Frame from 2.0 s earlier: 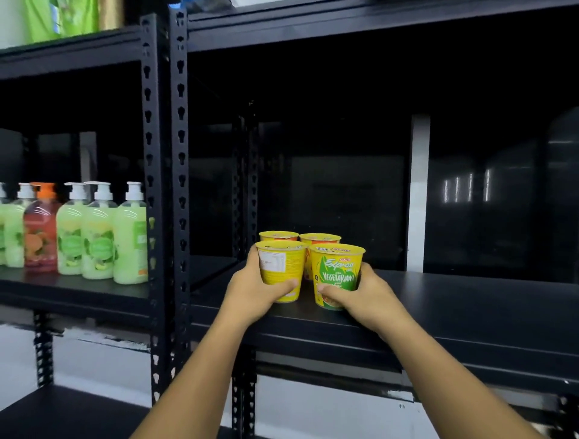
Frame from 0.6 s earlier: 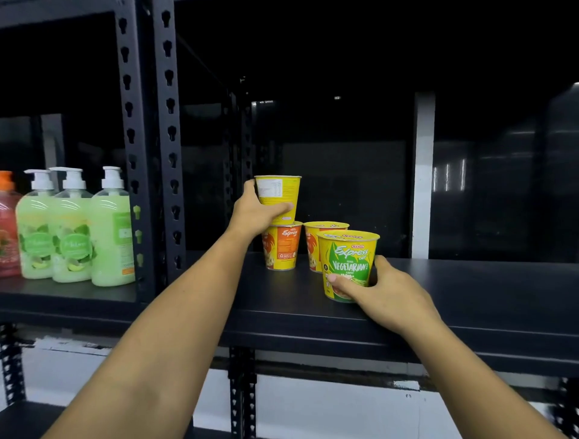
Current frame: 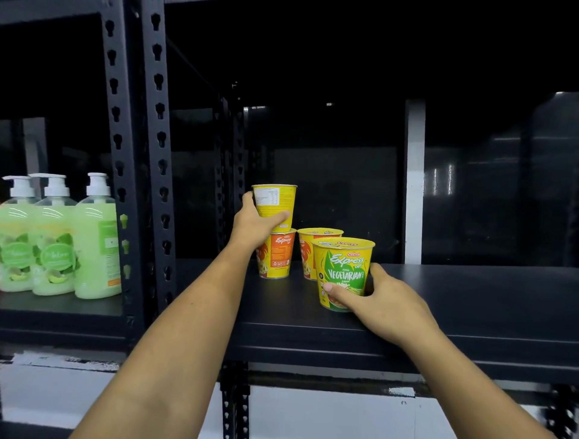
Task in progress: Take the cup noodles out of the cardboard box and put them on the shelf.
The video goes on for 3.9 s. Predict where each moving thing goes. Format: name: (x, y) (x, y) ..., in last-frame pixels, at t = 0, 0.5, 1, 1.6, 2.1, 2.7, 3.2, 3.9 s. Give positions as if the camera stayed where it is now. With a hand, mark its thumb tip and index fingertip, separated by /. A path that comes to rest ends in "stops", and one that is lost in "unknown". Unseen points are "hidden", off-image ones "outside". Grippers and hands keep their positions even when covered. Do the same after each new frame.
yellow and green noodle cup: (343, 273) (343, 273) (341, 275) (341, 258) (321, 203) (314, 208) stops
left hand: (287, 212)/(260, 195) (283, 209)/(250, 194) (300, 288)/(296, 279) (309, 296)/(297, 284) (308, 295)/(298, 285) (307, 294)/(298, 285) (305, 295)/(298, 284) (302, 298)/(302, 290)
right hand: (327, 281)/(350, 277) (328, 282)/(351, 277) (334, 285)/(353, 262) (341, 266)/(351, 252) (315, 206)/(338, 195) (310, 212)/(326, 206) (311, 217)/(323, 210) (330, 303)/(328, 293)

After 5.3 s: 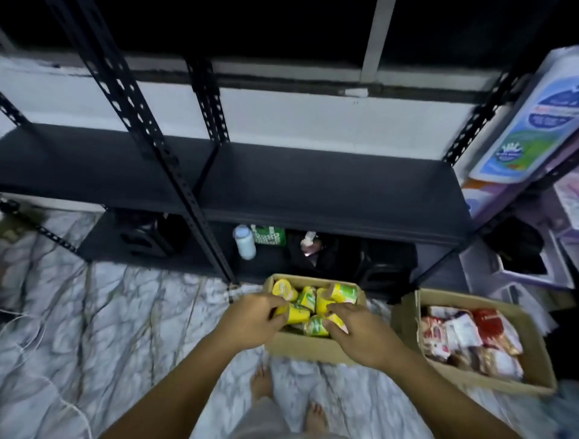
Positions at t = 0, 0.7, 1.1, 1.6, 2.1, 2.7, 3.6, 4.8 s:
yellow and green noodle cup: (316, 326) (316, 326) (316, 326) (321, 326) (312, 318) (296, 318) (290, 320) (292, 323)
yellow and green noodle cup: (337, 323) (337, 323) (337, 323) (333, 323) (331, 321) (327, 344) (310, 335) (317, 324)
left hand: (287, 315)/(284, 310) (292, 342)/(289, 331) (308, 328)/(305, 318) (324, 336)/(321, 315) (316, 332)/(311, 304) (301, 333)/(290, 305) (297, 334)/(285, 310) (300, 330)/(284, 313)
right hand: (322, 317)/(325, 306) (332, 349)/(339, 340) (329, 335)/(335, 327) (330, 333)/(340, 313) (326, 324)/(339, 312) (319, 360)/(325, 353) (309, 342)/(311, 319) (310, 334)/(317, 320)

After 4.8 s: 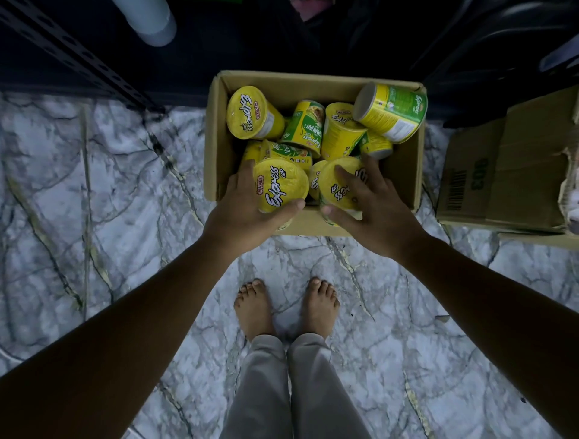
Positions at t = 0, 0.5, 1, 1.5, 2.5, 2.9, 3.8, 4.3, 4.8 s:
yellow and green noodle cup: (280, 186) (285, 184) (292, 213) (291, 220) hidden hidden hidden hidden hidden
yellow and green noodle cup: (344, 184) (343, 193) (344, 214) (354, 217) hidden hidden hidden hidden hidden
left hand: (304, 205)/(257, 161) (304, 216)/(285, 147) (310, 247)/(295, 177) (314, 258)/(298, 178) unknown
right hand: (326, 208)/(338, 171) (328, 227)/(330, 164) (327, 246)/(332, 183) (330, 250)/(342, 178) unknown

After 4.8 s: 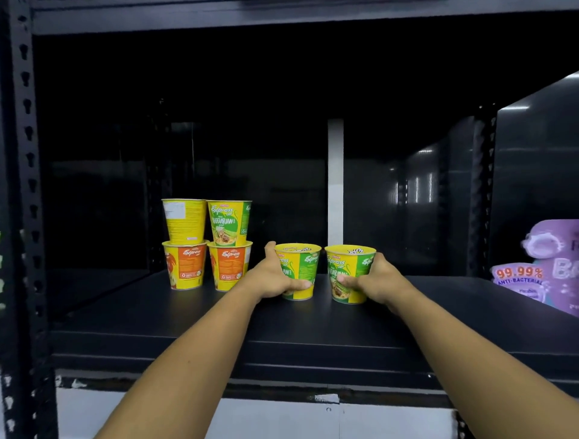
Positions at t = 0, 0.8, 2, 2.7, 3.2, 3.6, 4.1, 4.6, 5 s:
yellow and green noodle cup: (349, 273) (341, 269) (338, 267) (338, 267) (338, 267) (338, 267) (338, 267) hidden hidden
left hand: (312, 287)/(272, 240) (297, 275)/(276, 262) (294, 282)/(276, 269) (289, 292)/(275, 296) (295, 315)/(282, 323) (319, 404)/(312, 363) outside unknown
right hand: (337, 281)/(360, 264) (337, 294)/(349, 271) (335, 284)/(350, 275) (340, 288)/(356, 298) (326, 311)/(335, 317) (347, 425)/(337, 363) outside unknown

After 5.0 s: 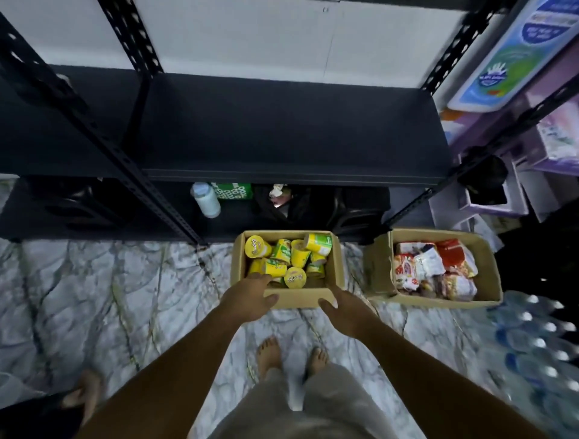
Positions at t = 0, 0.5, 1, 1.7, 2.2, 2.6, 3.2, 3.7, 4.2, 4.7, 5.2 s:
yellow and green noodle cup: (274, 268) (274, 268) (274, 268) (279, 268) (272, 270) (269, 270) (269, 273) (273, 269) (268, 274) (273, 260) (273, 155)
yellow and green noodle cup with white sticker: (318, 243) (318, 243) (317, 243) (308, 255) (293, 276) (295, 278) (298, 279) (296, 278) (299, 274) (314, 258) (368, 153)
left hand: (278, 294)/(270, 275) (277, 275)/(269, 265) (273, 265)/(263, 265) (279, 265)/(268, 269) (277, 285)/(265, 259) (279, 275)/(263, 261) (267, 274)/(265, 262) (283, 281)/(270, 266) (278, 286)/(263, 262) (286, 279)/(268, 242) (297, 187)/(245, 89)
right hand: (320, 300)/(328, 285) (312, 272)/(316, 271) (329, 240)/(328, 245) (316, 259)/(320, 257) (298, 289)/(296, 282) (294, 284)/(292, 279) (294, 278)/(292, 267) (311, 286)/(286, 272) (305, 287)/(288, 263) (306, 278)/(315, 237) (354, 172)/(443, 85)

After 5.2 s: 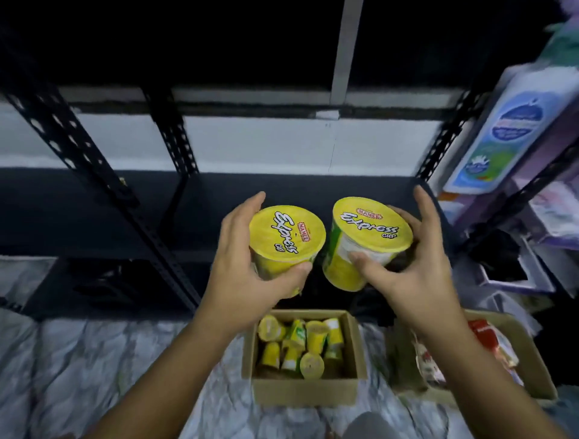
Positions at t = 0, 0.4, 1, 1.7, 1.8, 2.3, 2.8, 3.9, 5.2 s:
yellow and green noodle cup: (285, 246) outside outside outside outside outside outside outside outside
yellow and green noodle cup with white sticker: (364, 242) outside outside outside outside outside outside outside outside
left hand: (305, 271)/(265, 198) outside outside outside outside outside outside outside outside
right hand: (353, 258)/(417, 190) outside outside outside outside outside outside outside outside

